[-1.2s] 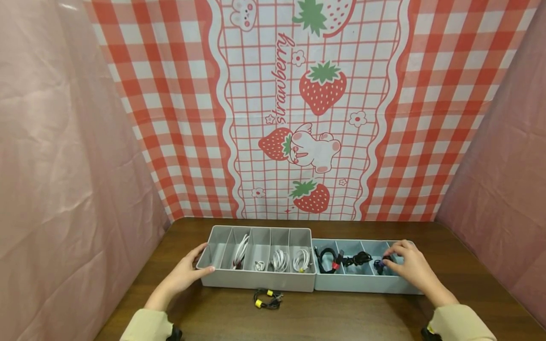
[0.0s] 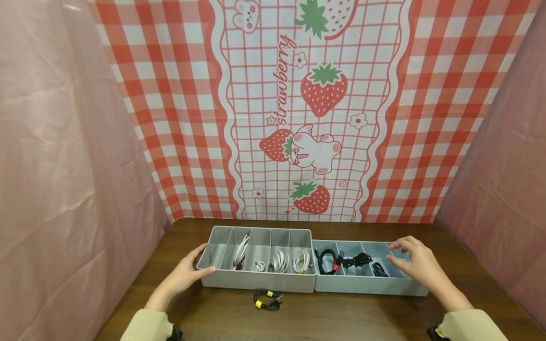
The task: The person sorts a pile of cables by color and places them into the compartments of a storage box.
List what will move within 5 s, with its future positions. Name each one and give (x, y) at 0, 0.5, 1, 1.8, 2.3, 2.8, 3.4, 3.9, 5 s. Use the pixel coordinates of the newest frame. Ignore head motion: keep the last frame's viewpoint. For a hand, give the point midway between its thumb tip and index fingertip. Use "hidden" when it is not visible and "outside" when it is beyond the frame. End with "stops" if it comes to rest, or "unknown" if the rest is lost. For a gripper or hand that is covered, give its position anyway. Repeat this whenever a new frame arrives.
right hand: (391, 253) (388, 249) (386, 244) (379, 238) (367, 241) (349, 248) (328, 258) (310, 268) (289, 293)

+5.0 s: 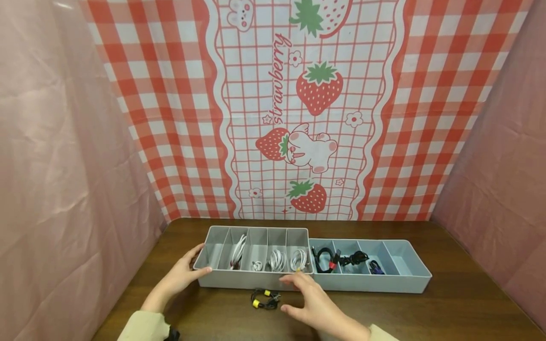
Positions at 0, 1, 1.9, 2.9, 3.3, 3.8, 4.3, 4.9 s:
black cable with yellow ties: (265, 299) (265, 299) (270, 310) (282, 315) (287, 310) (295, 298) (304, 286) (313, 272)
right hand: (286, 292) (281, 304) (289, 311) (294, 306) (300, 300) (307, 288) (318, 277) (329, 265)

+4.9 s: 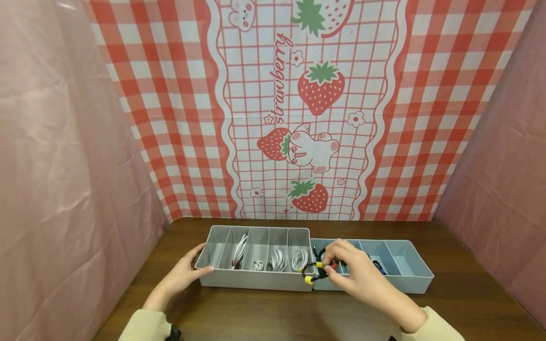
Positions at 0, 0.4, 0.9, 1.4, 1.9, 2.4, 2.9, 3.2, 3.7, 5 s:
black cable with yellow ties: (314, 272) (322, 264) (335, 254) (355, 243) (375, 235) (392, 236) (405, 241) (409, 246) (410, 256) (407, 269)
right hand: (330, 266) (337, 258) (353, 248) (373, 240) (395, 234) (412, 234) (424, 237) (427, 242) (426, 251) (415, 266)

